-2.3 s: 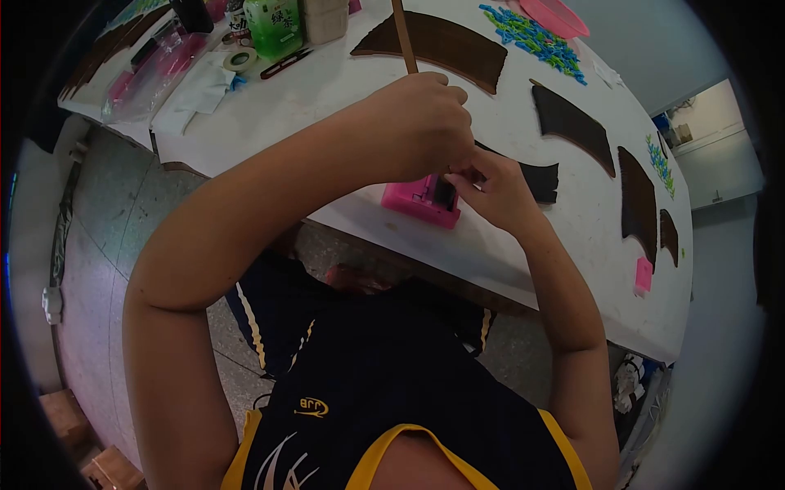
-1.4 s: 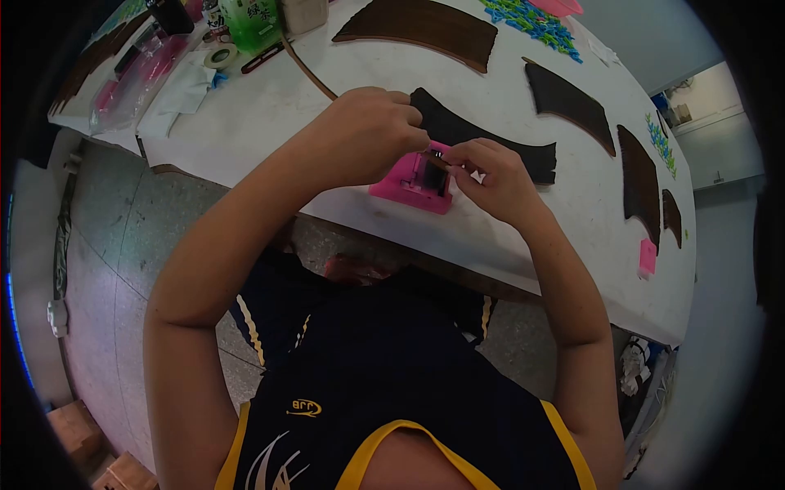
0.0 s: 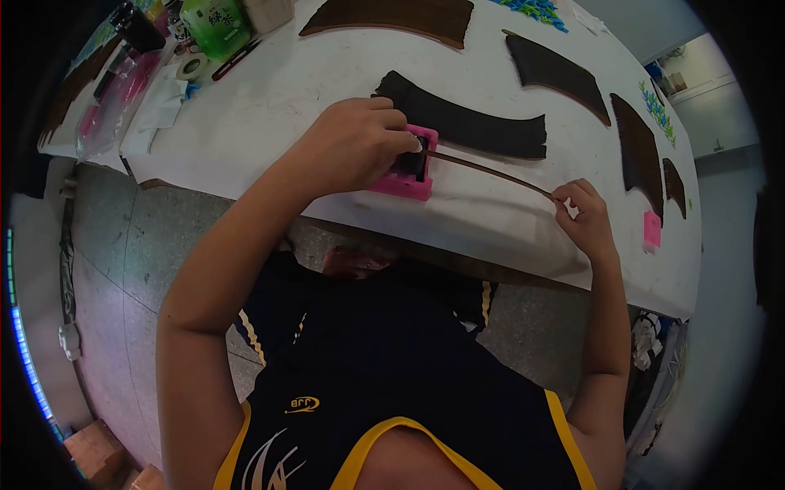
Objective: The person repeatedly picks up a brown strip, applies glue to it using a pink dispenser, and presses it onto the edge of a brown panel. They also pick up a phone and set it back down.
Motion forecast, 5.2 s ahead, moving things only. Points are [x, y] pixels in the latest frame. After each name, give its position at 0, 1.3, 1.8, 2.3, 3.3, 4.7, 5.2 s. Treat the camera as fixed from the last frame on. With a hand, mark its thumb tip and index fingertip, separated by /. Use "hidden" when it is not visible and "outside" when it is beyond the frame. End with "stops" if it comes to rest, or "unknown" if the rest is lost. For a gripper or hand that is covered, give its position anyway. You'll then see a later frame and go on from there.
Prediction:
thin brown strip: [469, 164] [486, 130] [455, 103] [440, 96] [427, 115] [377, 33] [382, 28]
left hand: [390, 153]/[404, 149] [384, 117]/[402, 106] [323, 108]/[335, 94] [282, 123]/[290, 106] [270, 134]/[273, 123] [365, 66]/[363, 60] [376, 58]/[370, 46]
right hand: [563, 205]/[559, 197] [597, 164]/[598, 159] [611, 175]/[592, 157] [575, 176]/[579, 144] [564, 164]/[580, 162] [454, 68]/[465, 58] [435, 81]/[454, 62]

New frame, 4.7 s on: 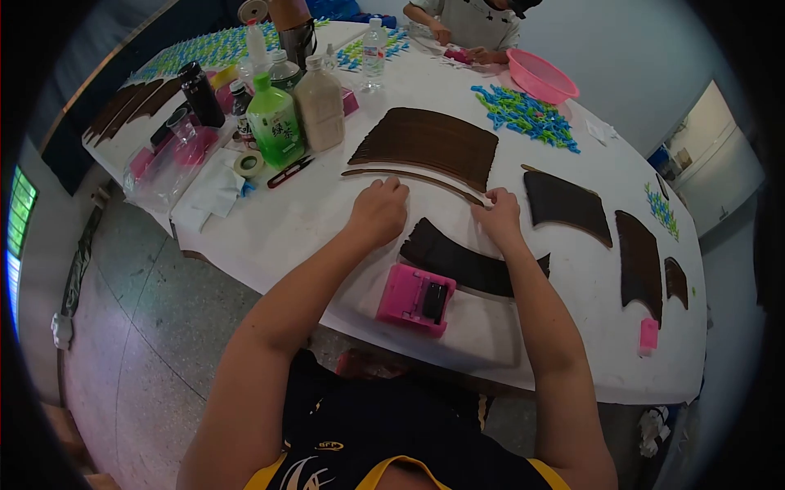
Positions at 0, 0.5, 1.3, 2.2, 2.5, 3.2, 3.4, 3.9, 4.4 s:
black smartphone: [161, 135] [161, 135] [161, 135] [161, 135] [161, 135] [161, 135] [161, 135] [161, 135] [174, 117]
left hand: [401, 207]/[401, 201] [411, 200]/[407, 187] [414, 197]/[410, 181] [379, 193]/[366, 183] [376, 193]/[364, 179] [258, 189]/[254, 186] [154, 160]/[152, 156] [172, 129]/[164, 125] [175, 127]/[159, 120]
right hand: [476, 209]/[486, 198] [458, 226]/[476, 205] [457, 221]/[477, 199] [458, 223]/[479, 197] [474, 229]/[485, 207] [531, 302]/[534, 295] [531, 307]/[534, 297] stops

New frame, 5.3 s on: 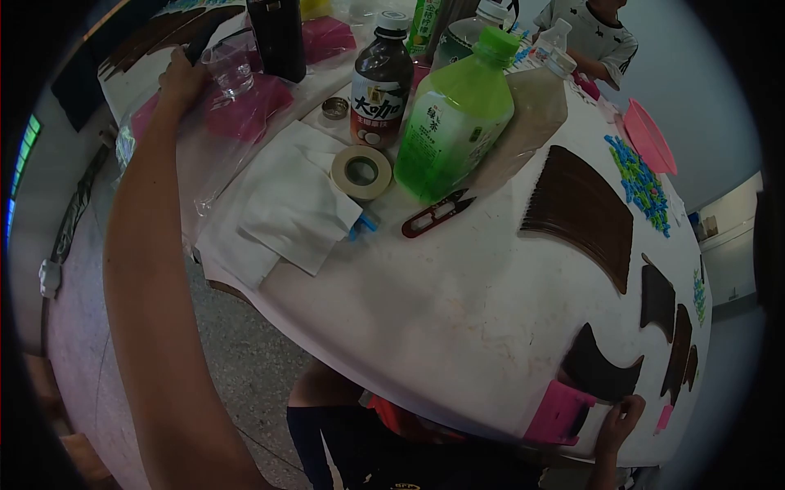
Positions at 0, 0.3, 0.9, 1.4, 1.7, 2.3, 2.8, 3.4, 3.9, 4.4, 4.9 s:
thin brown strip: hidden hidden hidden hidden hidden hidden hidden [612, 402] [607, 373] [639, 350] [641, 349]
black smartphone: [199, 40] [178, 36] [168, 95] [308, 182] [297, 178] [295, 205] [289, 201] stops
left hand: [211, 55]/[181, 48] [195, 49]/[159, 48] [193, 160]/[115, 105] [338, 220]/[274, 179] [329, 213]/[264, 182] [349, 287]/[295, 244] [513, 399]/[525, 388] [632, 426]/[639, 419] [608, 421]/[609, 422] [607, 425]/[601, 428] [605, 424]/[598, 432]
right hand: [619, 408]/[624, 402] [619, 408]/[624, 402] [617, 406]/[622, 401] [617, 405]/[623, 399] [616, 405]/[623, 398] [618, 405]/[627, 399] [617, 404]/[622, 405] [643, 419]/[650, 420] [611, 419]/[617, 413] [589, 421]/[595, 412] [585, 419]/[590, 410]

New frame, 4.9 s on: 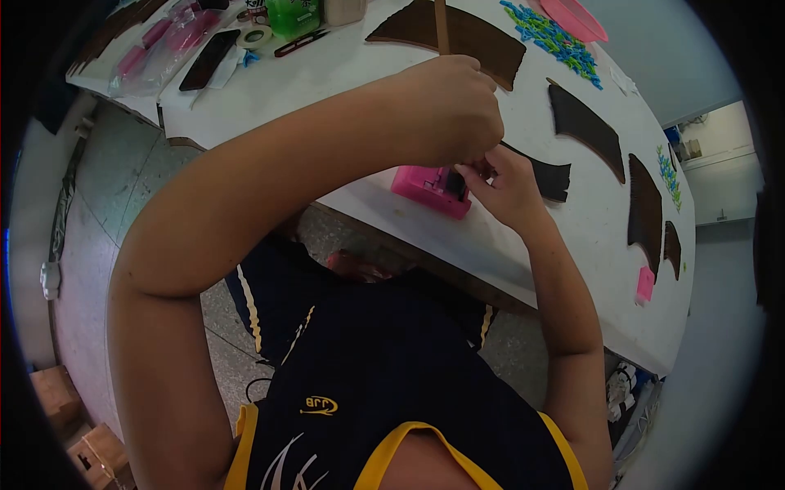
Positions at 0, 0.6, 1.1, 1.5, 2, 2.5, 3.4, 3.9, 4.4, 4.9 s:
thin brown strip: [443, 45] [369, 112] [371, 119] [480, 181] [507, 193] [598, 161] [498, 130] [491, 101] [460, 63] [442, 59]
left hand: [454, 134]/[443, 139] [430, 160]/[441, 162] [433, 168]/[447, 167] [435, 168]/[452, 166] [446, 168]/[461, 169] [485, 175]/[501, 168] [396, 119]/[406, 110] [354, 98]/[360, 90] [384, 61]/[393, 55] [409, 84]/[415, 84]
right hand: [461, 169]/[464, 158] [487, 185]/[482, 174] [495, 190]/[489, 182] [560, 238]/[558, 230] [585, 249]/[585, 242] [677, 183]/[675, 165] [611, 222]/[601, 206] [569, 173]/[577, 162] [532, 105]/[533, 103] [499, 101]/[503, 99]

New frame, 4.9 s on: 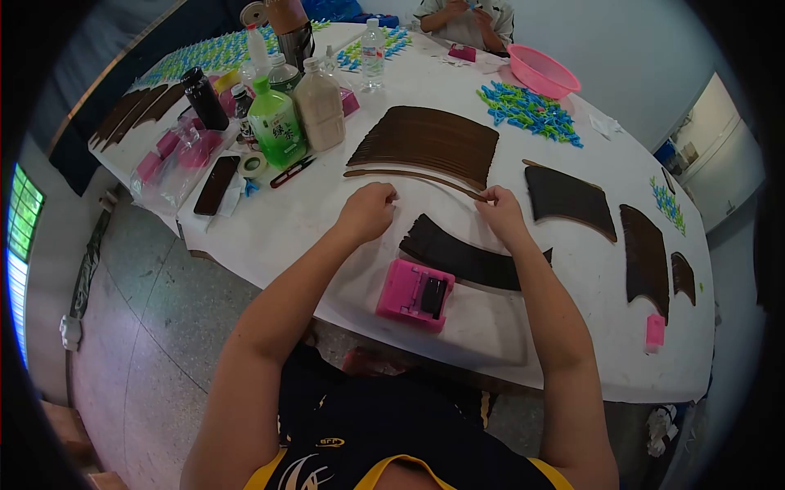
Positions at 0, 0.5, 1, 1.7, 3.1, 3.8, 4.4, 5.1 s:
thin brown strip: hidden hidden hidden hidden hidden hidden [459, 272] [370, 210]
left hand: [387, 207]/[394, 204] [392, 205]/[393, 195] [399, 195]/[397, 181] [410, 194]/[411, 181] [373, 198]/[364, 185] [376, 197]/[363, 181] [393, 223]/[394, 212] [423, 269]/[426, 265]
right hand: [475, 203]/[479, 198] [469, 220]/[478, 203] [456, 220]/[473, 198] [456, 220]/[473, 197] [456, 220]/[476, 195] [505, 294]/[510, 286] [515, 286]/[520, 284] [474, 288]/[477, 282]

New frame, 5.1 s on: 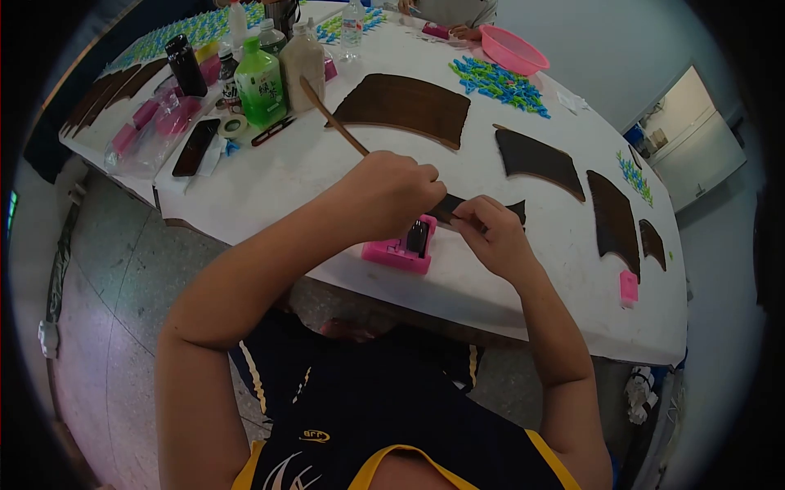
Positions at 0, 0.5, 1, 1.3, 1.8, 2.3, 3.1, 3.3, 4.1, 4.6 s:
thin brown strip: [361, 148] [389, 131] [390, 128] [376, 135] [342, 190] [341, 199] [460, 242] [477, 238] [490, 219] [437, 175]
left hand: [412, 202]/[415, 197] [415, 208]/[412, 210] [413, 208]/[404, 210] [404, 210]/[401, 214] [392, 228]/[403, 228] [397, 234]/[407, 231] [401, 232]/[414, 229] [411, 233]/[422, 232] [415, 217]/[426, 210] [336, 193]/[346, 183]
right hand: [459, 222]/[463, 217] [427, 231]/[429, 221] [419, 231]/[420, 218] [423, 232]/[423, 220] [444, 240]/[436, 231] [460, 244]/[452, 238] [542, 272]/[538, 265] [561, 258]/[558, 250] [580, 221]/[577, 213] [551, 221]/[537, 208]

